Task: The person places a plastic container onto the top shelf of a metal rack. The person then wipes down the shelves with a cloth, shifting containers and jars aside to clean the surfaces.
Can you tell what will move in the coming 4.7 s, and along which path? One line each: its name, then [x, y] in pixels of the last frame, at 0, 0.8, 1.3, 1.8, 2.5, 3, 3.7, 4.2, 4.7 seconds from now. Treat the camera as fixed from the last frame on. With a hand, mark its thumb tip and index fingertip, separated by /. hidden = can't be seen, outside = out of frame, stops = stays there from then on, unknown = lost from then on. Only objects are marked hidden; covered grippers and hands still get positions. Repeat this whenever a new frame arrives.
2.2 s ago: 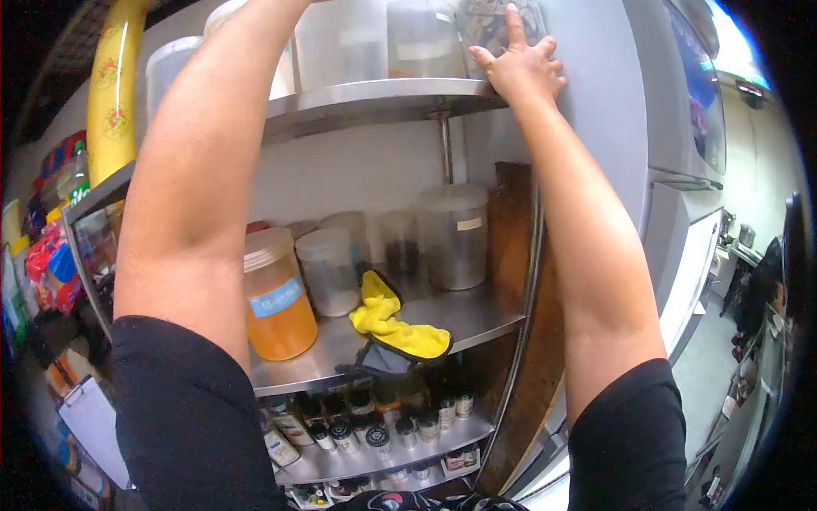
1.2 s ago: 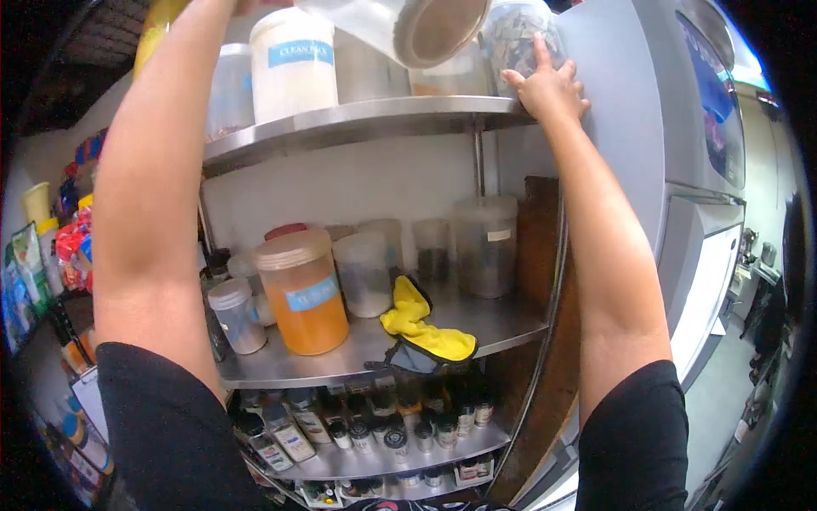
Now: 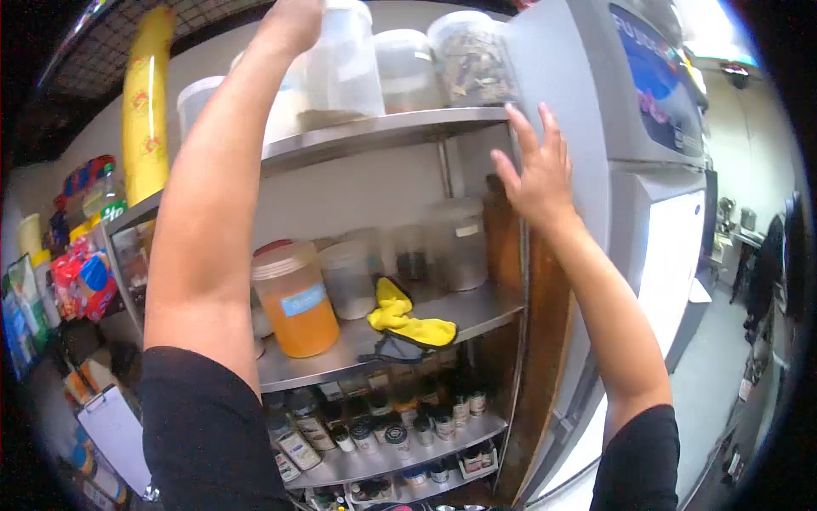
large translucent plastic container: [338, 64] hidden hidden hidden hidden hidden hidden [347, 82] [347, 82]
yellow and grey cloth: [406, 324] [406, 324] [406, 324] [406, 324] [406, 324] [423, 326] [450, 300] [564, 386] [459, 75]
left hand: [315, 21]/outside [548, 202]/[538, 143] [515, 210]/[501, 152] [383, 106]/[354, 59] [350, 292]/[352, 264] [417, 330]/[400, 298] [460, 315]/[436, 296] [560, 402]/[590, 342] [259, 379]/[221, 296]

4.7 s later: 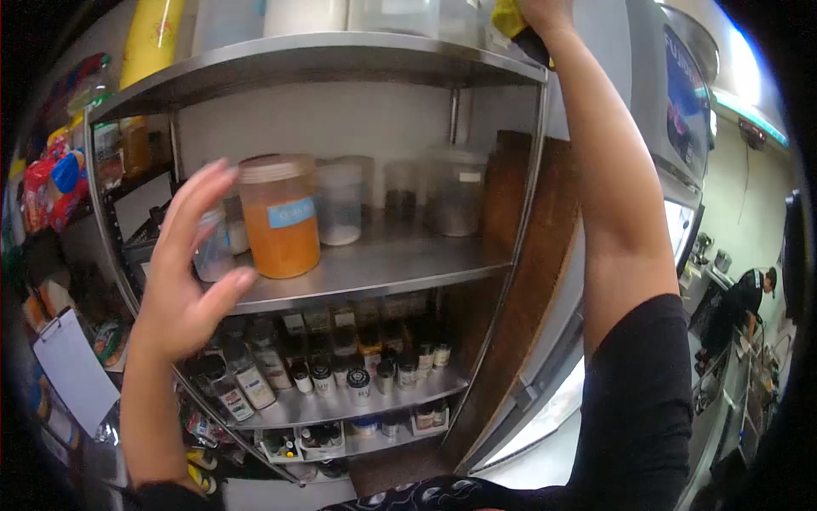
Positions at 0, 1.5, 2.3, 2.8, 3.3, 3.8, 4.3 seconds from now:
yellow and grey cloth: [517, 26] [361, 52] [210, 66] [138, 127] [230, 55] [477, 88] [477, 254]
left hand: [250, 281]/[219, 172] [116, 245]/[97, 232] stops
right hand: outside [350, 44]/[368, 24] [194, 68]/[203, 54] [90, 123]/[92, 111] [230, 56]/[237, 45] [487, 56]/[490, 50] [455, 238]/[481, 240]

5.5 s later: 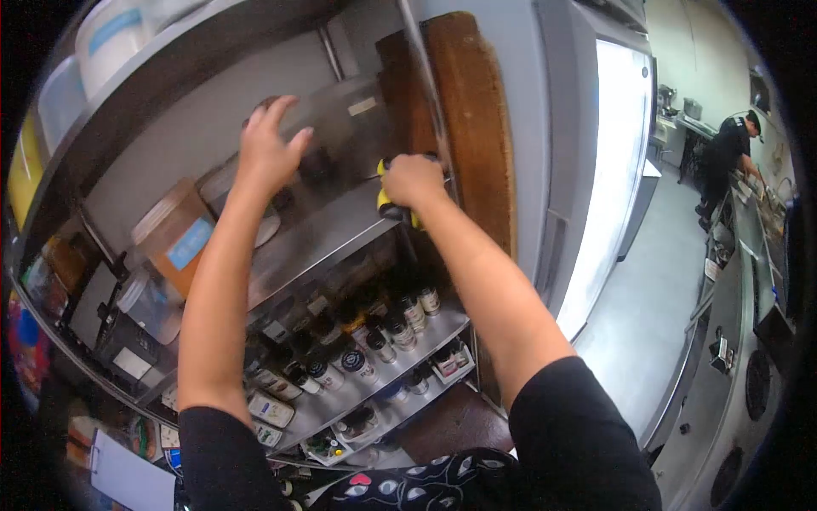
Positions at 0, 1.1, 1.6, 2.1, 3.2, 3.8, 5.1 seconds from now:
yellow and grey cloth: [396, 198] [388, 185] [366, 167] [391, 223] [363, 225] [363, 224] [340, 218]
large clear container with cream label: [347, 130] [261, 213] [255, 212] [274, 191] [354, 123] stops
small clear jar with dark contents: [313, 166] [313, 166] hidden hidden [314, 161] [284, 167] [399, 144]
left hand: [303, 134]/[286, 101] [204, 197]/[185, 175] [233, 206]/[190, 171] [264, 180]/[220, 148] [316, 130]/[291, 123] [303, 133]/[271, 101] [145, 331]/[133, 324]
right hand: [389, 179]/[397, 176] [371, 180]/[381, 178] [333, 166]/[341, 162] [374, 221]/[370, 212] [354, 201]/[351, 194] [349, 207]/[357, 199] [321, 208]/[332, 201]

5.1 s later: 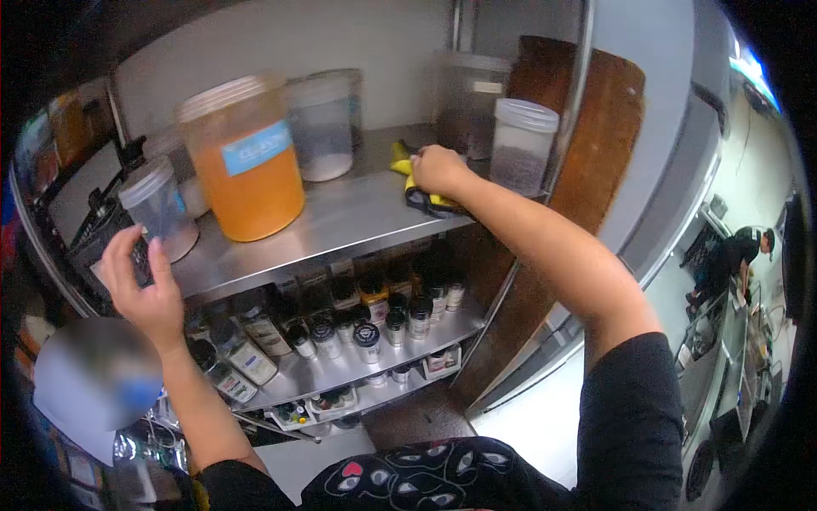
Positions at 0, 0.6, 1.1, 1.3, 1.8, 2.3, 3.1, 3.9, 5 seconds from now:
yellow and grey cloth: [421, 185] [423, 143] [410, 155] [406, 161] [374, 213] [381, 241] [401, 257] [392, 261] [392, 261]
left hand: [151, 244]/[137, 230] [189, 259]/[181, 257] [186, 259]/[185, 259] [184, 261]/[184, 262] [185, 260]/[173, 250] [196, 244]/[181, 249] [474, 165]/[437, 102] [403, 237]/[414, 201] [349, 136]/[346, 128]
right hand: [411, 168]/[419, 165] [392, 131]/[398, 127] [375, 145]/[380, 139] [375, 155]/[374, 144] [371, 221]/[355, 204] [392, 244]/[371, 224] [397, 162]/[367, 168] [427, 148]/[422, 131] [387, 178]/[390, 139]

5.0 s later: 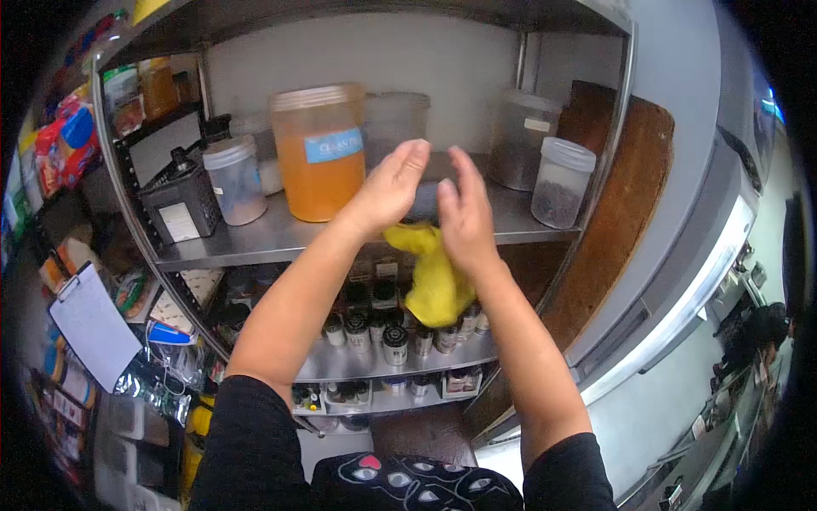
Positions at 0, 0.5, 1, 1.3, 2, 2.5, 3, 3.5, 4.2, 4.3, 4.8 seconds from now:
yellow and grey cloth: [431, 266] [428, 262] [422, 254] [454, 259] [461, 260] [458, 262] [460, 262] [484, 283] [591, 496] outside outside
large clear container with cream label: [521, 141] [521, 141] [521, 141] [521, 141] [523, 142] [518, 122] [523, 120] hidden hidden hidden hidden
small clear jar with dark contents: [562, 184] [562, 184] [562, 184] [562, 184] [562, 184] [562, 184] [567, 185] [471, 479] stops
left hand: [412, 148]/[411, 143] [326, 123]/[285, 93] [317, 119]/[269, 95] [320, 115]/[289, 79] [525, 128]/[532, 94] [509, 114]/[513, 87] [555, 121]/[536, 114] [611, 310]/[642, 274] [455, 414]/[466, 411] [447, 431]/[457, 428] outside/[518, 508]
right hand: [437, 187]/[445, 157] [407, 224]/[409, 212] [407, 225]/[410, 213] [445, 219]/[448, 212] [464, 225]/[476, 230] [462, 228]/[478, 234] [464, 226]/[479, 234] [483, 226]/[489, 217] [630, 494]/[624, 484] outside outside

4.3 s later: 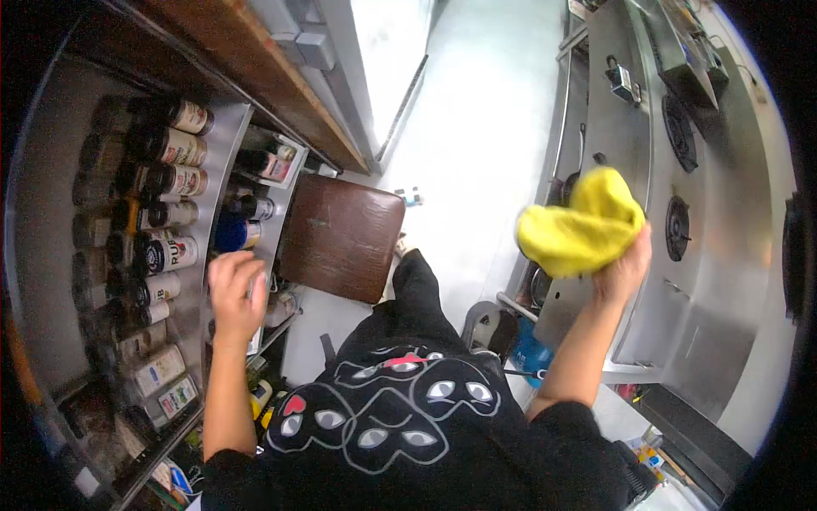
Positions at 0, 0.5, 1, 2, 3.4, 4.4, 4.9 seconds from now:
yellow and grey cloth: [585, 227] [621, 276] [606, 285] [608, 288] [624, 278] [610, 305] [610, 289]
small clear jar with dark contents: [408, 197] [408, 197] [408, 197] [408, 196] [660, 240] [656, 323] [656, 323]
left hand: [260, 277]/[260, 265] [448, 246]/[456, 219] [453, 214]/[451, 192] [417, 199]/[418, 186] [659, 264]/[672, 225] [651, 314]/[675, 292] [507, 282]/[504, 261]
right hand: [641, 220]/[619, 202] [635, 268]/[631, 277] [610, 286]/[616, 292] [631, 280]/[635, 285] [631, 272]/[630, 275] stops

